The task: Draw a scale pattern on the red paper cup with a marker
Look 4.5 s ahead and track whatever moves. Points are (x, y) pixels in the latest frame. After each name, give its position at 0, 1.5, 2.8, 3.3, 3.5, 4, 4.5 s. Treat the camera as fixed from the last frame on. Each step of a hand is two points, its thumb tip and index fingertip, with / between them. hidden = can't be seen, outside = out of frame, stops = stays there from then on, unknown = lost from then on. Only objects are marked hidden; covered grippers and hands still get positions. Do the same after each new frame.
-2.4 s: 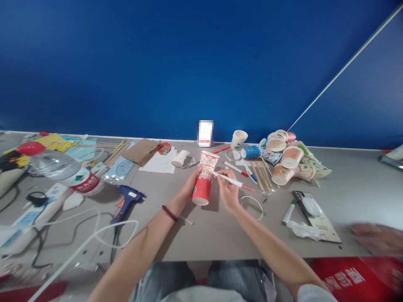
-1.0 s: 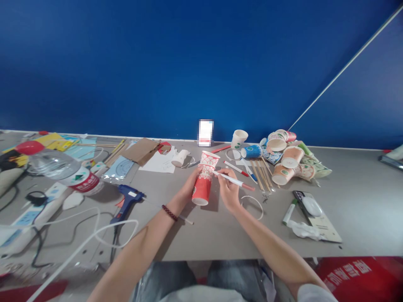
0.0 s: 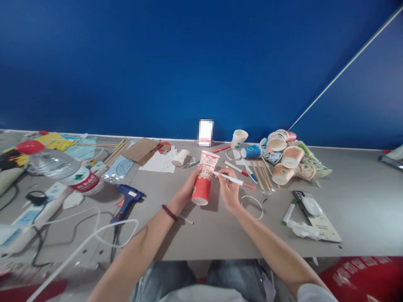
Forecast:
white marker with red end: (233, 180) (237, 173) (227, 173) stops
right hand: (219, 174)/(219, 175) (222, 168)/(219, 169) (212, 169)/(212, 169) (212, 172)/(213, 172) stops

